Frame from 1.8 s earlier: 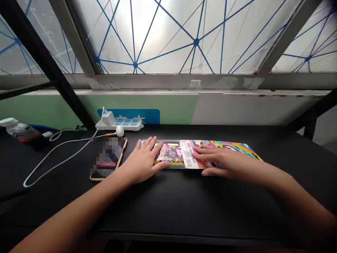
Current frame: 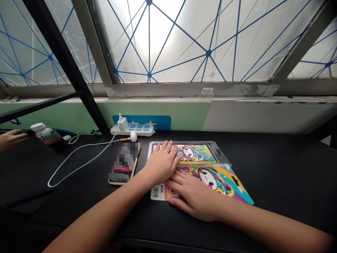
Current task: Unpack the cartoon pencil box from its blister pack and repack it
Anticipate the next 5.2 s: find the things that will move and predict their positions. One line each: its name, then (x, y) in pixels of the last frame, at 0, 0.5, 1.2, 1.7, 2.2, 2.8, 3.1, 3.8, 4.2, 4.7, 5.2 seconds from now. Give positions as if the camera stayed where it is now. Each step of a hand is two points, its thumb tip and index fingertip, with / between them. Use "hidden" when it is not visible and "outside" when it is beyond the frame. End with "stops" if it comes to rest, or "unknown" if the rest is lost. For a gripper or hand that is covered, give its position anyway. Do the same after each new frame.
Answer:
cartoon pencil box: (184, 153) (183, 152) (187, 151) (196, 187) (201, 190) (201, 187) (203, 188) (196, 181) stops
printed cardboard backing card: (199, 184) (204, 177) stops
left hand: (179, 157)/(177, 147) (179, 158)/(174, 146) (168, 154)/(170, 144) (169, 199)/(169, 177) (172, 204)/(159, 164) (169, 196)/(161, 170) (169, 194)/(165, 174) (168, 195)/(159, 163) (167, 193)/(155, 160) (168, 194)/(157, 162) (166, 189)/(157, 163)
right hand: (170, 201)/(161, 186) (199, 155)/(196, 147) (209, 157)/(205, 151) (231, 203)/(225, 195) (231, 206)/(219, 177) (246, 192)/(226, 174) (234, 194)/(229, 179) (187, 174)/(187, 171) (192, 170)/(189, 171) (193, 171)/(189, 171) (197, 170)/(190, 167)

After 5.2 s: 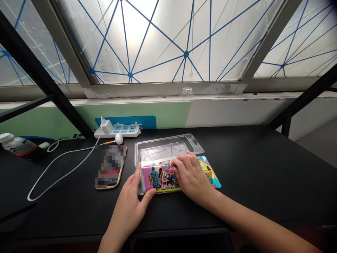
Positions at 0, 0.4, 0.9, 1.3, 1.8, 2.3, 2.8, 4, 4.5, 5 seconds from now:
cartoon pencil box: (176, 176) (176, 178) (177, 178) (177, 176) (180, 170) (169, 145) (169, 147) (163, 146) (163, 157) (162, 161)
printed cardboard backing card: (183, 174) (183, 174) (183, 174) (183, 174) (183, 174) (183, 174) (183, 174) (191, 192) (213, 164) (216, 168)
clear plastic blister tray: (168, 149) (168, 149) (168, 149) (168, 149) (168, 149) (168, 149) (168, 149) (167, 147) (167, 159) (167, 162)
left hand: (150, 186)/(142, 164) (141, 180)/(145, 170) (145, 182)/(145, 170) (131, 185)/(142, 168) (159, 195)/(148, 165) (152, 152)/(147, 138) (153, 153)/(147, 143) (157, 154)/(154, 142) (161, 160)/(157, 151) (163, 164)/(157, 156)
right hand: (176, 167)/(171, 164) (197, 238)/(192, 208) (207, 191)/(199, 166) (207, 184)/(202, 163) (211, 175)/(209, 154) (189, 149)/(188, 139) (187, 153)/(186, 142) (178, 173)/(185, 171) (201, 148)/(208, 154) (197, 155)/(202, 158)

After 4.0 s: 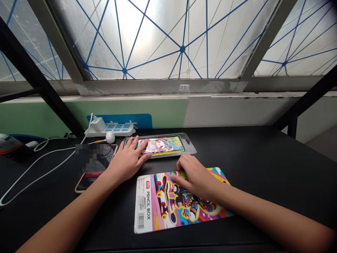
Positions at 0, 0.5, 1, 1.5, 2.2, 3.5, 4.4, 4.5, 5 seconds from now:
cartoon pencil box: (156, 145) (156, 157) (155, 161) (156, 162) (159, 163) (169, 168) (166, 152) (164, 149) (164, 155)
printed cardboard backing card: (183, 198) (211, 164) (215, 169) (220, 162) (209, 167) (175, 167) (168, 156) (166, 156) (169, 168)
clear plastic blister tray: (161, 146) (160, 159) (160, 162) (161, 164) (166, 164) (161, 165) (152, 146) (150, 144) (160, 154)
left hand: (149, 154)/(147, 141) (152, 160)/(150, 150) (155, 164)/(149, 156) (153, 167)/(150, 157) (159, 168)/(157, 155) (145, 147)/(152, 148) (149, 153)/(153, 146) (145, 153)/(151, 153) (159, 166)/(154, 150)
right hand: (172, 176)/(179, 174) (198, 148)/(206, 155) (194, 155)/(200, 160) (199, 150)/(204, 153) (189, 150)/(194, 155) (150, 161)/(157, 158) unknown

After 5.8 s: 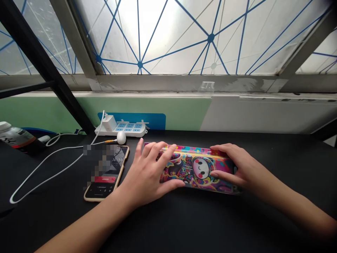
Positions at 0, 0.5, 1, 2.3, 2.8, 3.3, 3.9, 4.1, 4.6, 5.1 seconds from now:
cartoon pencil box: (190, 167) (186, 164) hidden (178, 160) (176, 154) (175, 152) (183, 157) (182, 156) (180, 155) (180, 153)
printed cardboard backing card: (192, 167) (196, 158) (191, 162) (252, 176) (271, 162) (258, 224) (198, 223) (204, 216) stops
clear plastic blister tray: (192, 169) (194, 168) hidden (188, 167) (183, 162) (183, 158) (192, 165) (192, 165) (189, 161) (188, 159)
left hand: (179, 179)/(175, 147) (168, 170)/(167, 163) (177, 178)/(169, 148) (173, 174)/(167, 149) (164, 159)/(162, 146) (160, 156)/(159, 144) (165, 162)/(164, 151) (164, 159)/(163, 149) (166, 187)/(168, 150) (165, 156)/(161, 138)
right hand: (212, 171)/(211, 150) (209, 172)/(206, 165) (193, 193)/(184, 164) (200, 188)/(192, 157) (243, 161)/(213, 149) (214, 203)/(192, 181) (164, 220)/(155, 198) (181, 183)/(177, 181) (192, 159)/(194, 148) (193, 157)/(200, 145)

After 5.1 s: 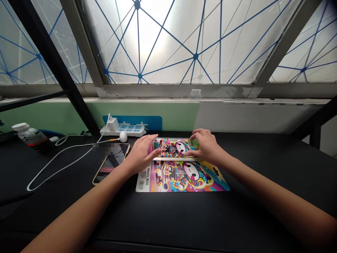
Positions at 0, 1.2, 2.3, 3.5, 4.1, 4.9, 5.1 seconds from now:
cartoon pencil box: (173, 148) (183, 183) (188, 174) (182, 172) (182, 168) (183, 172) (183, 172)
left hand: (160, 149)/(157, 135) (151, 201)/(154, 170) (155, 175)/(153, 168) (158, 187)/(155, 147) (158, 188)/(157, 150) (157, 184)/(159, 159) (157, 183)/(159, 160)
right hand: (184, 151)/(190, 141) (211, 201)/(205, 179) (220, 195)/(205, 166) (188, 166)/(186, 162) (177, 157)/(177, 157) (221, 221)/(195, 169) (234, 239)/(196, 171)

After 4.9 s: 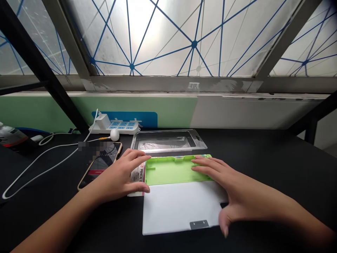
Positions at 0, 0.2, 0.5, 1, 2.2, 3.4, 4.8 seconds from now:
cartoon pencil box: (179, 173) (179, 173) (182, 173) (180, 170) (170, 140) (170, 148) (164, 158)
printed cardboard backing card: (171, 174) (171, 174) (171, 174) (171, 174) (171, 174) (171, 174) (227, 168)
clear plastic blister tray: (168, 141) (168, 141) (168, 141) (168, 141) (168, 141) (170, 148) (168, 159)
left hand: (150, 187)/(153, 159) (150, 187)/(153, 160) (145, 167)/(150, 155) (140, 170)/(147, 147) (158, 146)/(154, 135) (159, 152)/(155, 143) (162, 160)/(156, 157)
right hand: (220, 227)/(192, 169) (233, 246)/(193, 172) (218, 192)/(199, 164) (206, 179)/(197, 157) (181, 148)/(177, 135) (176, 174)/(169, 149) (207, 151)/(218, 158)

